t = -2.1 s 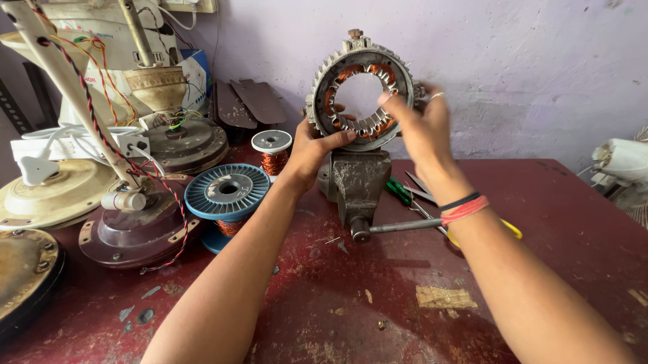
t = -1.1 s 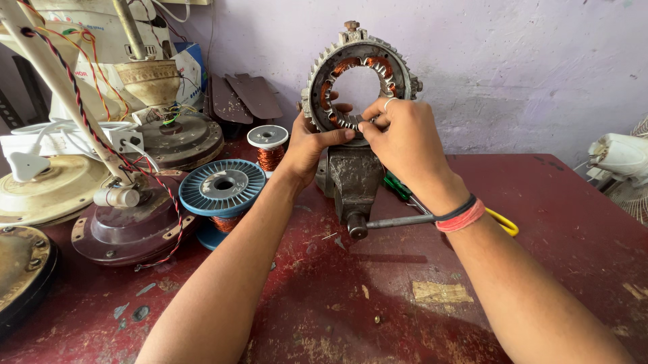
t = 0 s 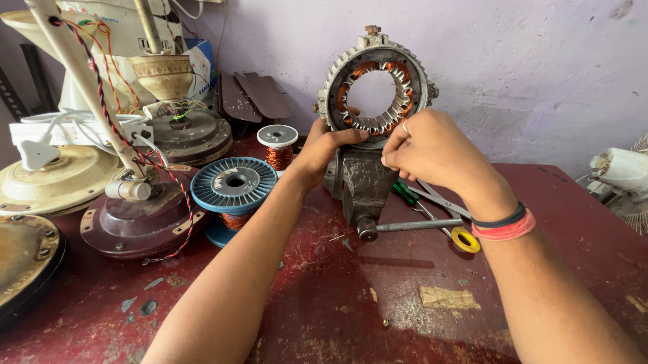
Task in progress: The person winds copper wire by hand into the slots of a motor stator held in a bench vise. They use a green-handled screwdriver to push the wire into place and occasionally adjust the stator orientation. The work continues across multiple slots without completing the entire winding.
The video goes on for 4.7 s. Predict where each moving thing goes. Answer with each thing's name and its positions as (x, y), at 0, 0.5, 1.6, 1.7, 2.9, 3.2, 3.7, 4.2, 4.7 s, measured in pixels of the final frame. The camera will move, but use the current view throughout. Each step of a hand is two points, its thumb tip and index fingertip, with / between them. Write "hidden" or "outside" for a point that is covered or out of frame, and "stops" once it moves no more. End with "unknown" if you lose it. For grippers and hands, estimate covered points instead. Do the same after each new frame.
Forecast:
thin copper wire strand: (381, 157) (335, 176) (370, 131) (370, 131) (372, 138) (373, 135) (369, 138) (370, 142) (367, 145)
left hand: (363, 134)/(357, 112) (362, 135)/(362, 125) (364, 135)/(358, 115) (363, 133)/(356, 111) (366, 133)/(354, 121) stops
right hand: (388, 158)/(388, 159) (339, 219)/(335, 222) (378, 124)/(388, 101) (378, 127)/(388, 102) (378, 139)/(385, 115) (382, 133)/(388, 114) (397, 120)/(404, 103) (387, 150)/(374, 139) (377, 152)/(373, 151)

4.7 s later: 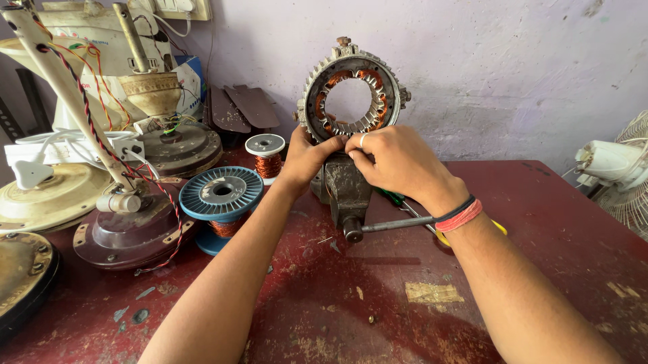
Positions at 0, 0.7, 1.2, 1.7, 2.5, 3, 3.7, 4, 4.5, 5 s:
thin copper wire strand: (345, 147) (318, 193) (344, 144) (341, 158) (353, 129) (348, 135) (347, 137) (346, 157) (346, 157) (342, 191)
left hand: (342, 139)/(335, 122) (343, 137)/(327, 122) (343, 139)/(335, 126) (345, 139)/(334, 122) (338, 134)/(340, 120) (345, 136)/(337, 121) (345, 136)/(337, 121) (343, 128)/(331, 111) (305, 88)/(312, 69) (341, 153)/(374, 130)
right hand: (354, 153)/(351, 152) (269, 352)/(273, 342) (367, 152)/(350, 142) (351, 169)/(345, 169) (389, 121)/(386, 115) (365, 132)/(372, 114) (360, 140)/(366, 124) (381, 120)/(384, 115) (374, 180)/(368, 162) (354, 193)/(349, 188)

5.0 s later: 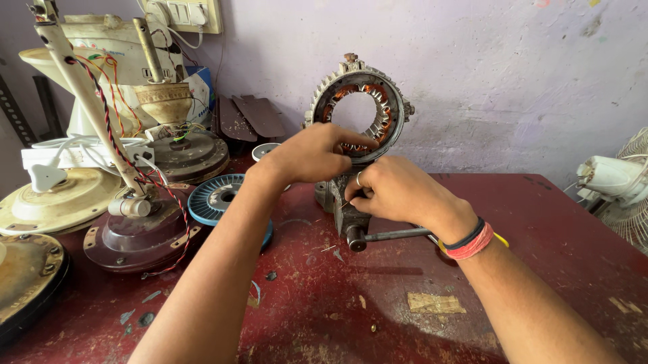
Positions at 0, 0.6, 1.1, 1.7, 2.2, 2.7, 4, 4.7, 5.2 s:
thin copper wire strand: (346, 199) (338, 198) (365, 158) (364, 155) (363, 155) (354, 156) (372, 172) (374, 162) (359, 146)
left hand: (346, 163)/(377, 142) (337, 179)/(368, 164) (346, 181)/(362, 167) (361, 164)/(355, 157) (351, 157)/(347, 156) (346, 154)/(338, 151) (339, 156)/(357, 139) (364, 153)/(357, 139) (350, 151)/(344, 137)
right hand: (357, 202)/(352, 197) (349, 214)/(354, 213) (377, 151)/(367, 141) (377, 143)/(365, 128) (379, 148)/(377, 142) (366, 151)/(365, 134) (370, 136)/(365, 127) stops

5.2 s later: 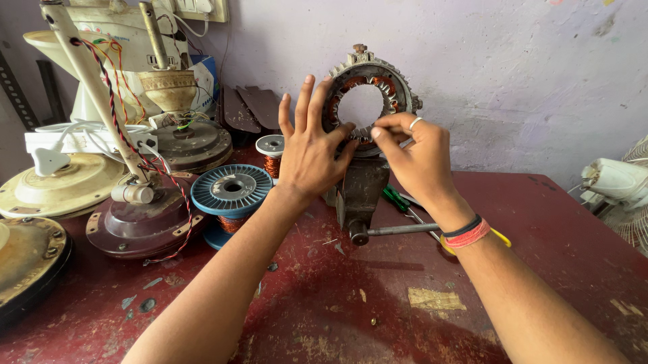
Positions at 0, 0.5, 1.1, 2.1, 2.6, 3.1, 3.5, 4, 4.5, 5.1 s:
thin copper wire strand: (368, 140) (341, 168) (344, 148) (359, 138) (366, 142) (370, 137) (369, 132) (362, 136) (352, 146) (351, 149)
left hand: (356, 146)/(351, 131) (361, 149)/(348, 130) (347, 150)/(350, 131) (350, 145)/(347, 130) (336, 140)/(343, 120) (291, 93)/(324, 104) (292, 87)/(342, 106) (298, 87)/(345, 106) (296, 89)/(345, 104) (293, 90)/(343, 106)
right hand: (374, 130)/(374, 126) (334, 176)/(345, 177) (346, 153)/(351, 152) (371, 139)/(365, 128) (371, 138)/(368, 130) (372, 144)/(373, 134) (373, 144)/(373, 134) (367, 148)/(366, 136) (354, 156)/(357, 145) (351, 154)/(355, 153)

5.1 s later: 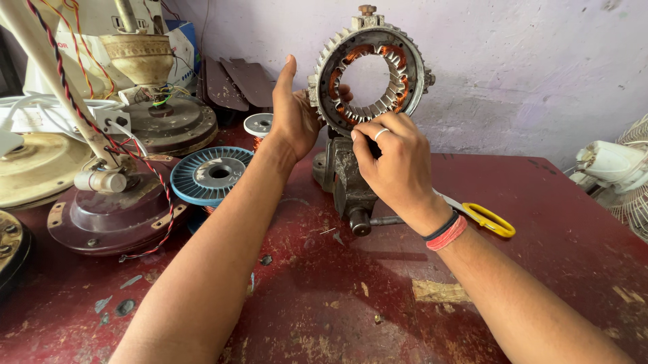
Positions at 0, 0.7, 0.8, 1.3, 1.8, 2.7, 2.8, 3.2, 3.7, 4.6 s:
thin copper wire strand: (352, 128) (351, 129) (350, 129) (356, 129) (366, 120) (373, 119) (374, 121) (375, 126) (374, 127) (362, 168)
left hand: (285, 59)/(342, 79) (287, 62)/(340, 81) (290, 64)/(340, 82) (314, 90)/(337, 89) (301, 88)/(329, 72) (354, 120)/(341, 91) (354, 120)/(343, 95) (355, 123)/(343, 93) stops
right hand: (354, 133)/(358, 132) (354, 134)/(356, 130) (354, 134)/(355, 130) (361, 134)/(358, 126) (373, 123)/(369, 115) (380, 117)/(379, 110) (382, 122)/(380, 114) (380, 131)/(377, 116) (379, 131)/(379, 120) (377, 180)/(380, 179)

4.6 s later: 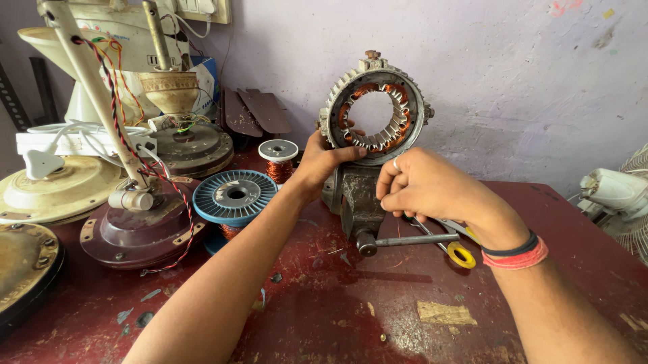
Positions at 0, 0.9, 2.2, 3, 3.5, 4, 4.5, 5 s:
thin copper wire strand: (370, 192) (348, 200) (348, 200) (348, 200) (341, 209) (365, 199) (371, 203) (357, 224)
right hand: (384, 204)/(386, 203) (400, 136)/(415, 132) (388, 134)/(385, 121) (335, 245)/(342, 208) (339, 225)/(342, 203) (370, 211)/(370, 189) (379, 214)/(372, 195) (371, 229)/(359, 218)

